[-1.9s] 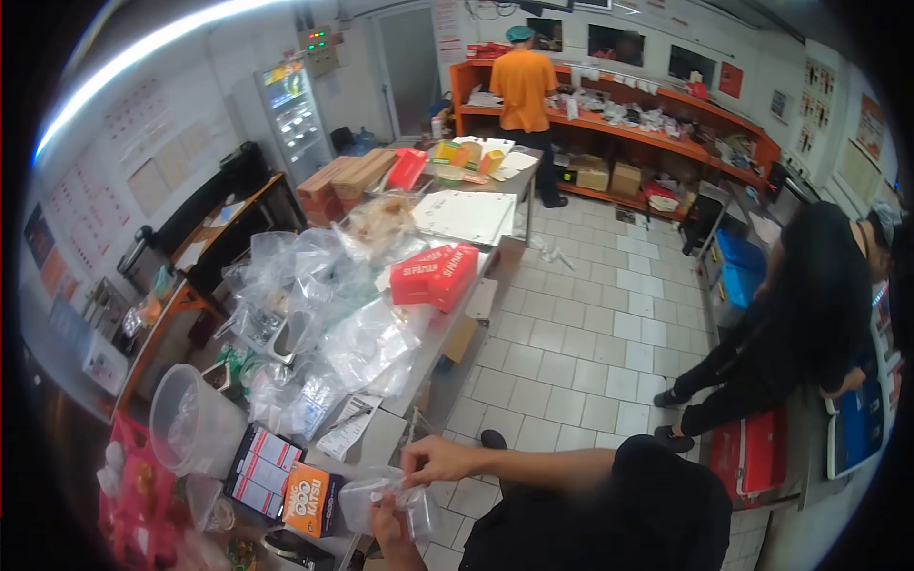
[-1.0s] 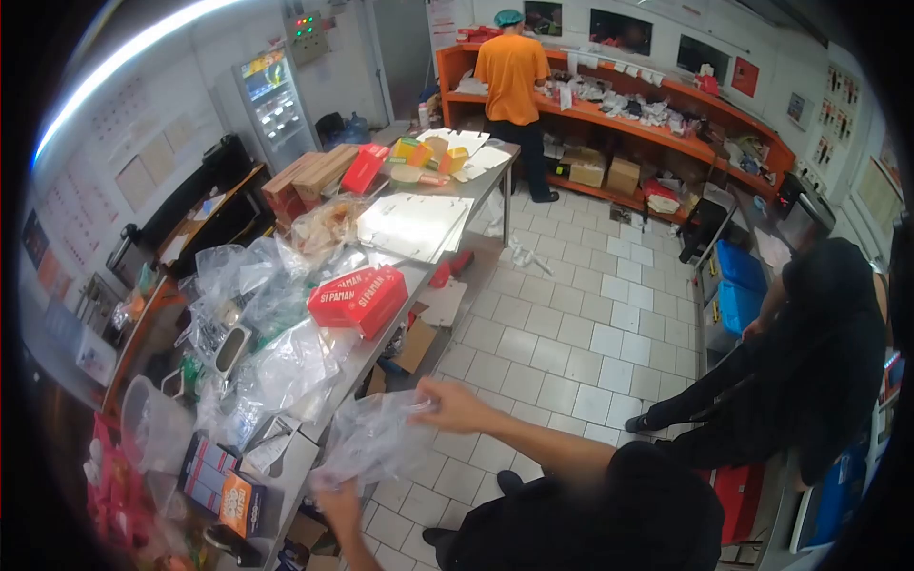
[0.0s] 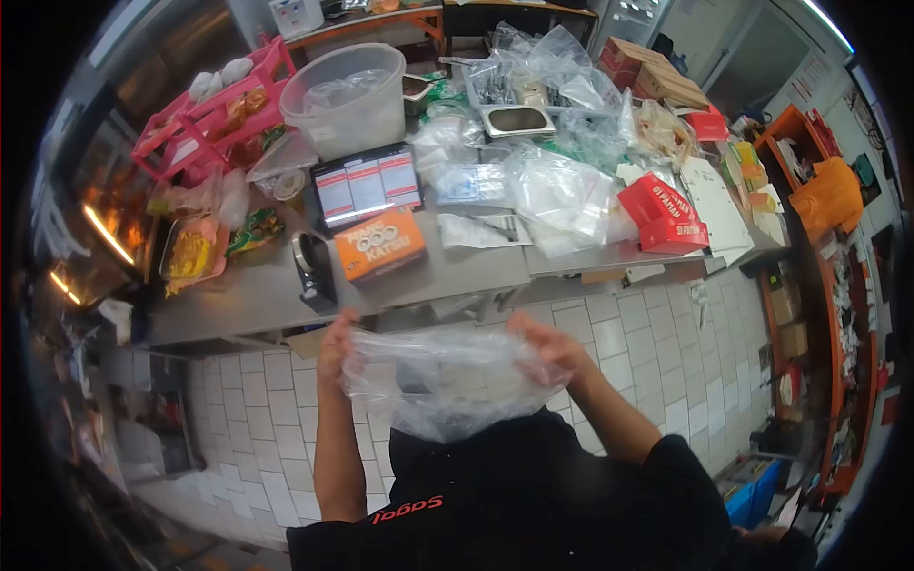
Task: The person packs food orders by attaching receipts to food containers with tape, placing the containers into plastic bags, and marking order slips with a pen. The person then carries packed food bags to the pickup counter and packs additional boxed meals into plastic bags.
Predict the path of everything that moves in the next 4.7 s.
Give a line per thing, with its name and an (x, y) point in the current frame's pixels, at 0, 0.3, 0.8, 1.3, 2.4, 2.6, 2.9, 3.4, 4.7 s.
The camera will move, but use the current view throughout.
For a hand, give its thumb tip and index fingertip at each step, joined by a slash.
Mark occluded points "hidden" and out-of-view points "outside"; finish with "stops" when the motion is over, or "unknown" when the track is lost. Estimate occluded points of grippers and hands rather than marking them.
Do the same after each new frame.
clear plastic bag: (446, 378) (307, 323) (272, 267) (361, 240) (394, 188) (401, 174) (389, 190) (316, 206) (388, 243)
orange and navy katsu box: (380, 246) (380, 246) (377, 188) (385, 276) (422, 222) (421, 219) (411, 241) (405, 247) (420, 234)
small clear plastic packet: hidden hidden hidden hidden hidden (620, 48) (619, 22) hidden hidden
left hand: (345, 347)/(351, 326) (268, 341)/(266, 307) (253, 278)/(257, 240) (322, 258)/(325, 219) (337, 179)/(325, 151) (355, 170)/(330, 128) (340, 184)/(323, 169) (286, 195)/(289, 192) (400, 257)/(367, 228)
right hand: (546, 356)/(511, 327) (356, 343)/(352, 297) (366, 219)/(348, 158) (381, 287)/(351, 241) (610, 72)/(611, 70) (620, 60)/(622, 58) (634, 21)/(635, 23) (373, 276)/(369, 265) (378, 257)/(369, 221)

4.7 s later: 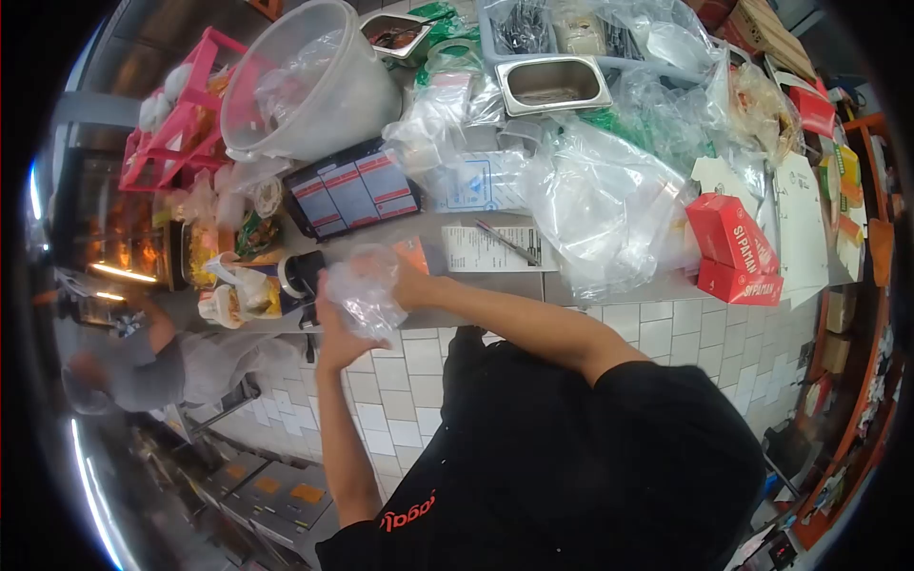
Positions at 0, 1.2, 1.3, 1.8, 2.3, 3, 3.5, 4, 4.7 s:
clear plastic bag: (367, 293) (340, 263) (335, 271) (389, 289) (389, 275) (385, 278) (380, 280) (365, 289) (354, 273)
orange and navy katsu box: (411, 263) (391, 270) (388, 255) (404, 285) (403, 279) (400, 280) (391, 286) (388, 276) (390, 271)
thin white bag tie: hidden hidden hidden hidden hidden (378, 318) (377, 304) (375, 299) (372, 291)
left hand: (379, 316)/(340, 280) (334, 244)/(364, 243) (332, 267)/(337, 249) (388, 312)/(378, 290) (383, 291)/(385, 278) (364, 280)/(379, 269) (361, 292)/(361, 282) (363, 305)/(358, 289) (362, 285)/(356, 271)
right hand: (359, 305)/(343, 266) (437, 310)/(402, 284) (430, 309)/(414, 228) (533, 92)/(536, 89) (534, 84)/(537, 82) (394, 317)/(401, 313) (374, 311)/(383, 309) (376, 310)/(384, 298) (373, 305)/(380, 291)

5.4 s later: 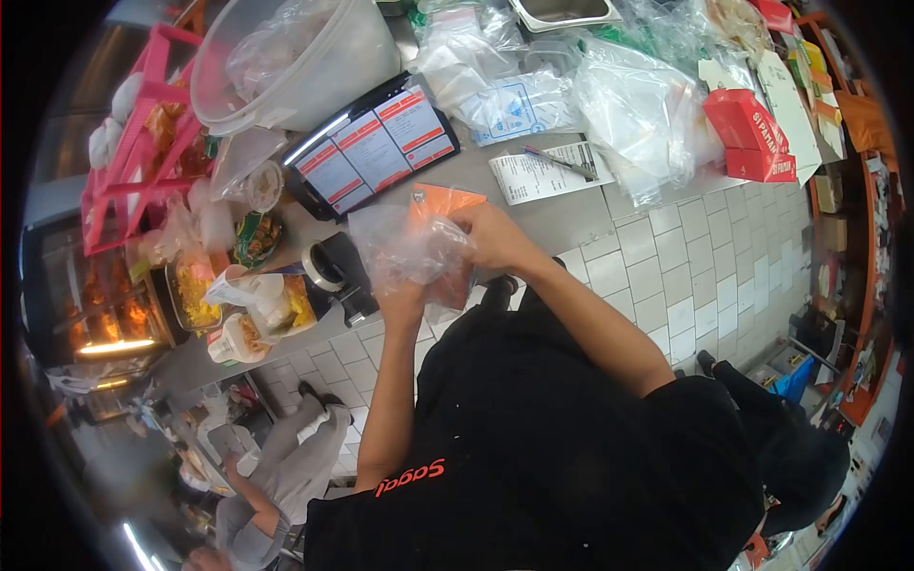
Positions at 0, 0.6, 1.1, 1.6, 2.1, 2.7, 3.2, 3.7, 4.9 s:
clear plastic bag: (417, 246) (412, 225) (410, 236) (410, 234) (435, 248) (417, 224) (416, 223) (416, 223) (427, 229)
printed paper receipt: (550, 171) (550, 171) (550, 171) (550, 171) (550, 171) (546, 172) (461, 284) (370, 373) (436, 293)
thin white bag tie: (435, 251) (429, 258) (450, 236) (444, 243) hidden hidden hidden hidden hidden
left hand: (428, 257)/(405, 239) (426, 243)/(415, 229) (426, 243)/(409, 229) (428, 243)/(411, 223) (434, 262)/(425, 236) (406, 251)/(383, 228) (462, 304)/(457, 268) (375, 377)/(378, 356) (400, 256)/(394, 256)
right hand: (441, 246)/(447, 241) (436, 274)/(449, 264) (450, 245)/(449, 242) (451, 254)/(451, 245) (452, 243)/(454, 235) (541, 194)/(540, 175) (519, 359)/(497, 348) (344, 315)/(355, 318) (484, 265)/(491, 260)

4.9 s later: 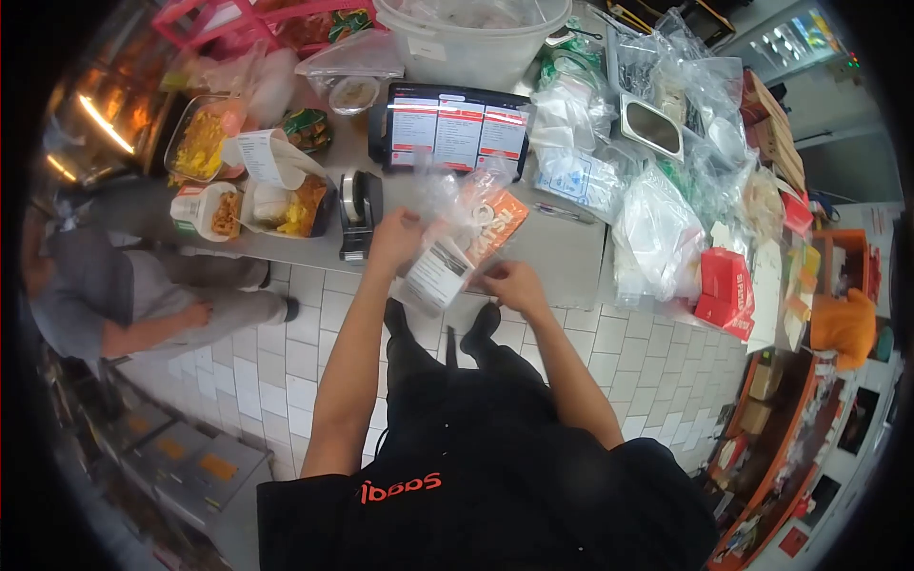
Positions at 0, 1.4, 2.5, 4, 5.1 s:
clear plastic bag: (460, 221) (484, 221) (484, 221) (745, 427) hidden
orange and navy katsu box: (483, 224) (501, 225) (501, 225) (740, 408) hidden
printed paper receipt: (438, 276) (473, 286) (511, 326) (745, 457) hidden
left hand: (426, 228)/(417, 226) (358, 295)/(358, 279) (477, 321)/(473, 324) (742, 436)/(748, 428) (597, 428)/(578, 434)
right hand: (485, 278)/(490, 279) (372, 312)/(379, 316) (495, 381)/(495, 400) (731, 442)/(736, 429) (806, 323)/(807, 324)

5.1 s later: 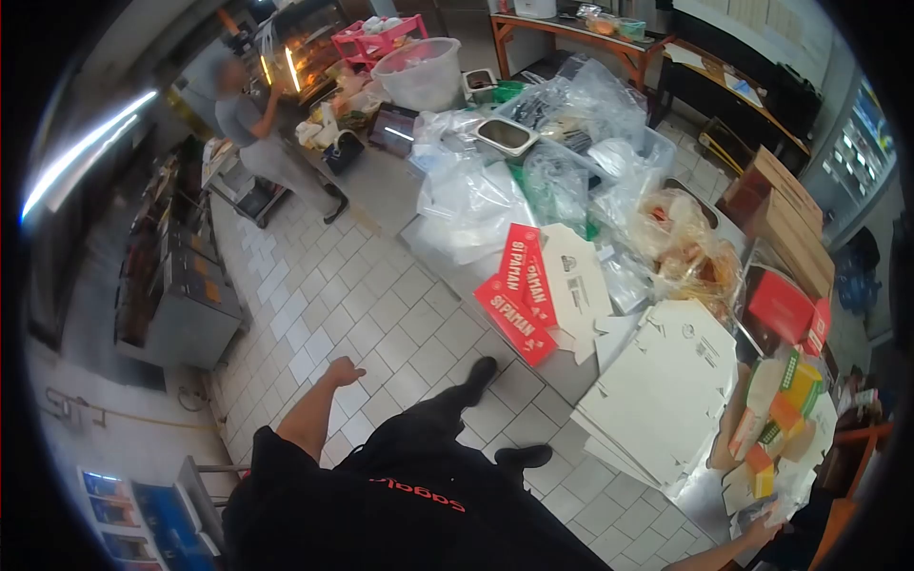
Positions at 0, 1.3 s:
left hand: (364, 370)/(352, 363) (332, 128)/(336, 128)
right hand: (773, 514)/(775, 518) (386, 103)/(395, 109)

